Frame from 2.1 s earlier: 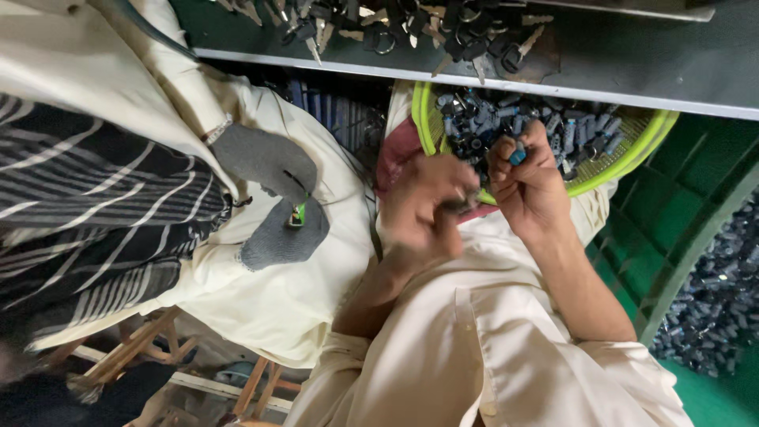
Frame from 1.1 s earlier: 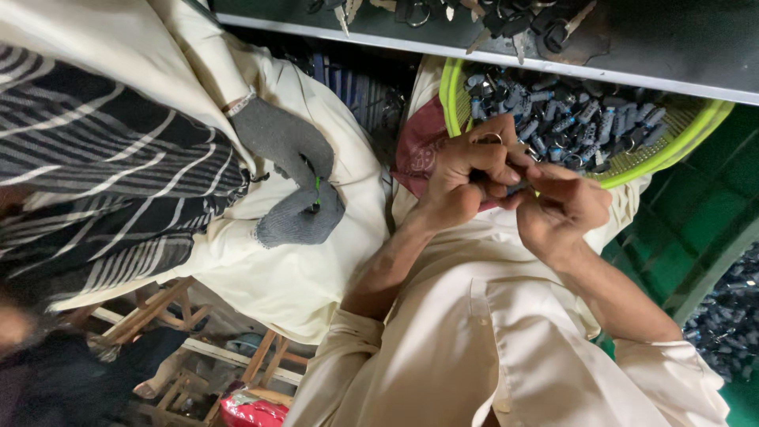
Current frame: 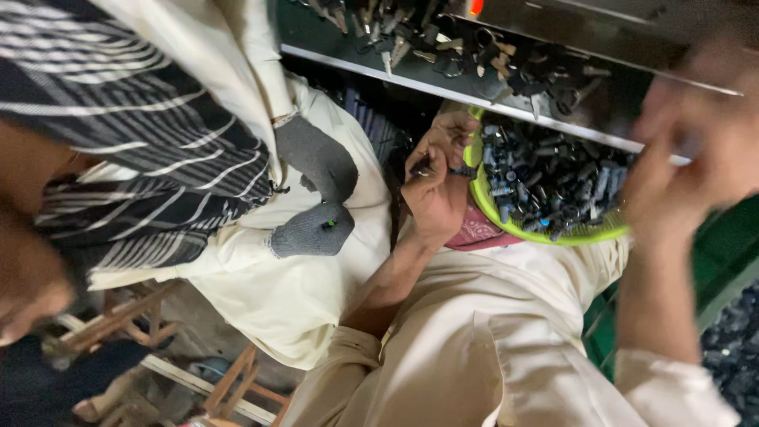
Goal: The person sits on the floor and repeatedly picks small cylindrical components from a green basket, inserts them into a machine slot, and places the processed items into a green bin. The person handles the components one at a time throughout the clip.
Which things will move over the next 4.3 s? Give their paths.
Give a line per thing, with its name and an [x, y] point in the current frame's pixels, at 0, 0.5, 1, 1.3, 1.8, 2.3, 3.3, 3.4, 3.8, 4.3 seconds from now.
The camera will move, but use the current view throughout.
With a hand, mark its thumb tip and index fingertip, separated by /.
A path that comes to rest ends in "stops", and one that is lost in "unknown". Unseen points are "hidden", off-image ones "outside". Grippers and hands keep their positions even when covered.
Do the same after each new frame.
gray lock cylinder with blue tip: hidden [530, 175] [588, 148] [581, 127] hidden hidden hidden hidden hidden hidden
black-headed keys on a ring: hidden [492, 178] [477, 164] outside hidden hidden hidden hidden hidden hidden
gray lock cylinder with blue tip: hidden hidden hidden hidden hidden hidden [533, 191] [528, 191] [519, 201] [527, 187]
black-headed keys on a ring: hidden hidden hidden hidden hidden hidden [506, 186] [506, 188] [498, 207] [508, 198]
left hand: [432, 150]/[453, 166] [518, 180]/[515, 168] [491, 159]/[489, 157] outside [443, 121]/[435, 111] [448, 144]/[447, 138] [517, 187]/[513, 176] [517, 191]/[513, 180] [511, 206]/[516, 192] [502, 194]/[522, 177]
right hand: [617, 119]/[646, 111] [532, 176]/[536, 169] [580, 144]/[613, 149] [582, 121]/[621, 133] [715, 10]/[705, 0] [606, 147]/[601, 143] [543, 196]/[539, 185] [540, 196]/[536, 184] [526, 190]/[523, 189] [523, 192]/[545, 188]

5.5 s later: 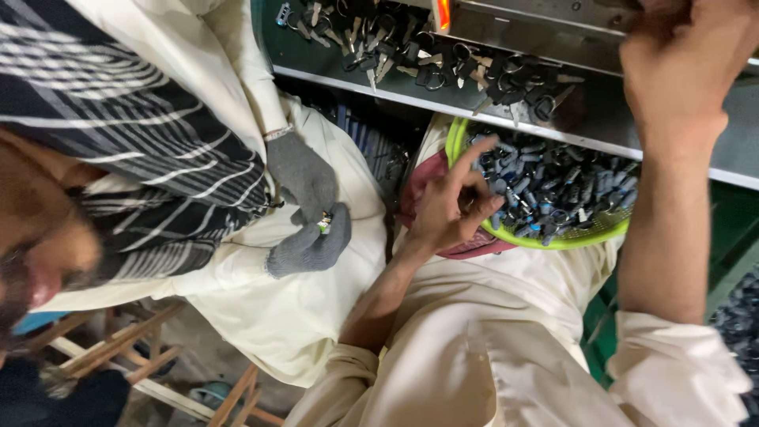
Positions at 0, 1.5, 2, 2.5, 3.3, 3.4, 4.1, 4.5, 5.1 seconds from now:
gray lock cylinder with blue tip: hidden hidden hidden hidden hidden [530, 199] [541, 178] [672, 73] hidden
black-headed keys on a ring: hidden hidden hidden hidden hidden [507, 202] [470, 224] hidden hidden
left hand: [498, 203]/[490, 153] [359, 55]/[313, 27] [421, 148]/[414, 140] [528, 170]/[542, 156] [515, 197]/[512, 171] [517, 206]/[512, 180] [473, 201]/[477, 195] [447, 153]/[464, 160] [439, 173]/[453, 179]
right hand: [672, 44]/[648, 28] [556, 167]/[597, 177] unknown

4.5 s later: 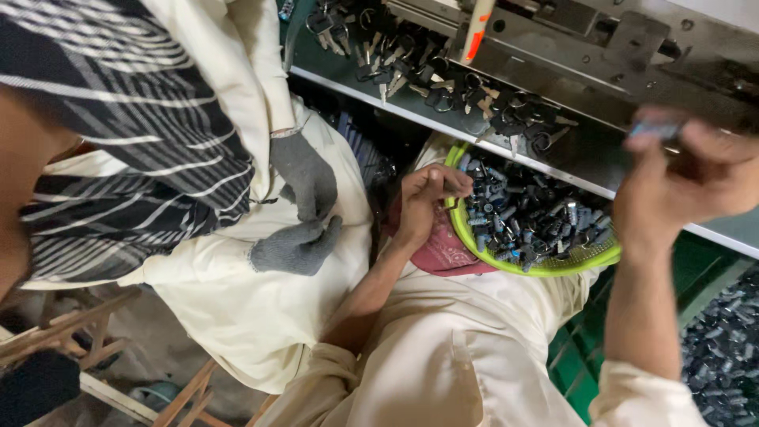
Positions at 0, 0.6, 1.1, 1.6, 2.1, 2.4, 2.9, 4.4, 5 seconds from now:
gray lock cylinder with blue tip: hidden hidden [481, 200] [485, 198] [508, 200] [520, 215] [508, 238] hidden hidden
black-headed keys on a ring: hidden hidden [457, 199] [412, 146] [364, 90] hidden hidden hidden hidden
black-headed keys on a ring: hidden hidden hidden hidden hidden hidden hidden [478, 207] [480, 225]
left hand: [442, 172]/[457, 181] [434, 191]/[446, 198] [474, 202]/[463, 187] [451, 224]/[458, 209] [388, 99]/[358, 72] [424, 132]/[401, 109] [489, 235]/[506, 220] [470, 200]/[481, 187] [498, 230]/[494, 225]
right hand: [643, 128]/[674, 130] [584, 155]/[587, 149] [485, 206]/[486, 199] [484, 201]/[499, 194] [506, 201]/[518, 187] [514, 215]/[527, 208] [508, 241]/[520, 241] [487, 206]/[491, 189] [509, 224]/[529, 222]

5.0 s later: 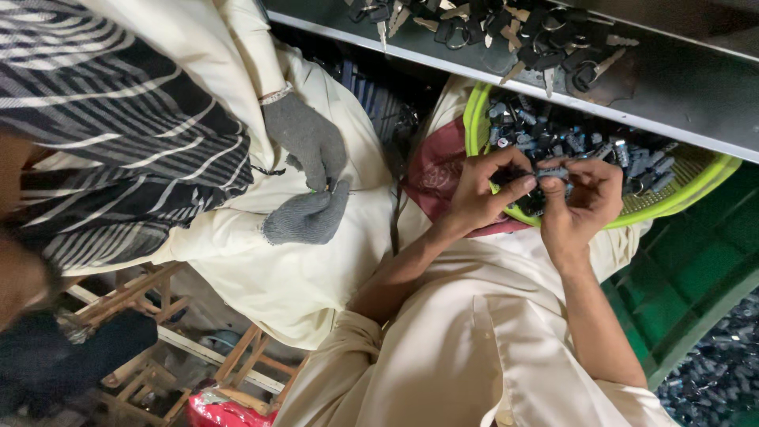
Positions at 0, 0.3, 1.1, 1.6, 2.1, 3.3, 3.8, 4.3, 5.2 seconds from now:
gray lock cylinder with blue tip: [550, 173] [566, 170] hidden hidden hidden hidden hidden hidden hidden
gray lock cylinder with blue tip: hidden hidden hidden hidden [516, 159] [555, 158] hidden hidden hidden
black-headed keys on a ring: hidden hidden hidden hidden [481, 171] outside hidden hidden hidden
left hand: [532, 182]/[526, 176] [525, 187]/[520, 186] [494, 158]/[504, 165] [474, 153]/[486, 162] [494, 171]/[484, 164] outside [524, 127]/[532, 116] [525, 152]/[532, 141] [528, 169]/[534, 151]
right hand: [545, 174]/[569, 170] [567, 162]/[595, 166] outside outside/[738, 2] [518, 156]/[527, 141] [547, 162]/[574, 154] [674, 17]/[714, 9] outside [533, 177]/[559, 157]

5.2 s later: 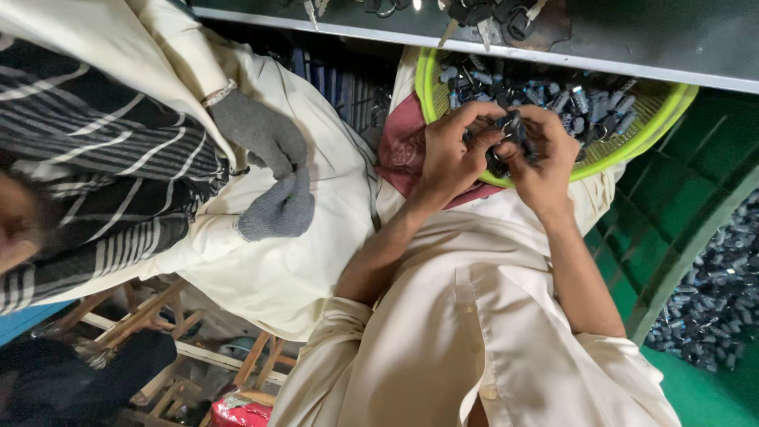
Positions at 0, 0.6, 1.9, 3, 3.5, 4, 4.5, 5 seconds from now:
black-headed keys on a ring: [498, 126] [489, 143] hidden hidden hidden hidden hidden hidden
black-headed keys on a ring: hidden hidden hidden [399, 182] outside hidden hidden hidden
left hand: [494, 131]/[496, 112] [494, 138]/[498, 129] [461, 119]/[461, 124] [411, 152]/[406, 131] outside [364, 91]/[348, 77] [447, 124]/[447, 117] [504, 136]/[505, 116]
right hand: [502, 139]/[523, 114] [521, 135]/[545, 124] [666, 11]/outside [499, 120]/[522, 105] outside [584, 76]/[573, 82] [501, 126]/[498, 103] [507, 138]/[515, 126]

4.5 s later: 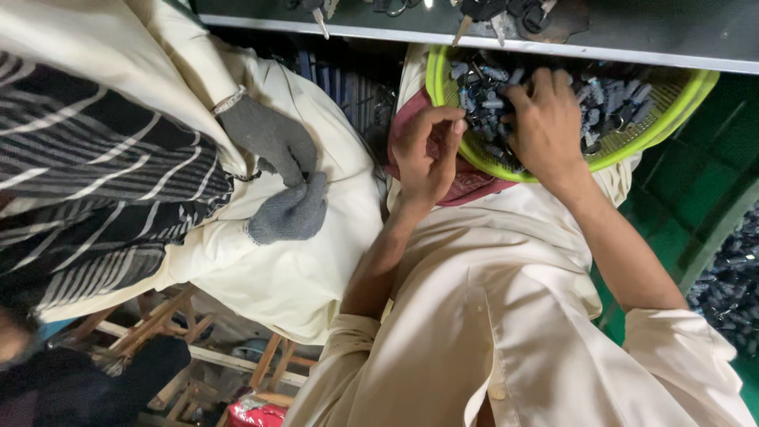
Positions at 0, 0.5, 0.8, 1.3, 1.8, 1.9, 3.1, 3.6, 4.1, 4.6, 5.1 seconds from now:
gray lock cylinder with blue tip: hidden [540, 129] [537, 130] [553, 121] hidden hidden hidden hidden hidden hidden hidden
black-headed keys on a ring: hidden [497, 131] [493, 139] [472, 138] hidden hidden hidden hidden hidden hidden hidden
left hand: [457, 121]/[456, 114] [518, 132]/[518, 111] [509, 143]/[505, 136] [479, 144]/[475, 135] [448, 131]/[463, 146] [445, 129]/[459, 146] [438, 92]/[440, 91] [402, 3]/outside [538, 113]/[531, 69] [541, 118]/[535, 76] [548, 121]/[539, 77]
right hand: [510, 120]/[507, 96] [520, 133]/[528, 120] [543, 128]/[568, 125] [550, 121]/[566, 105] outside outside [576, 71]/[614, 65] outside outside unknown

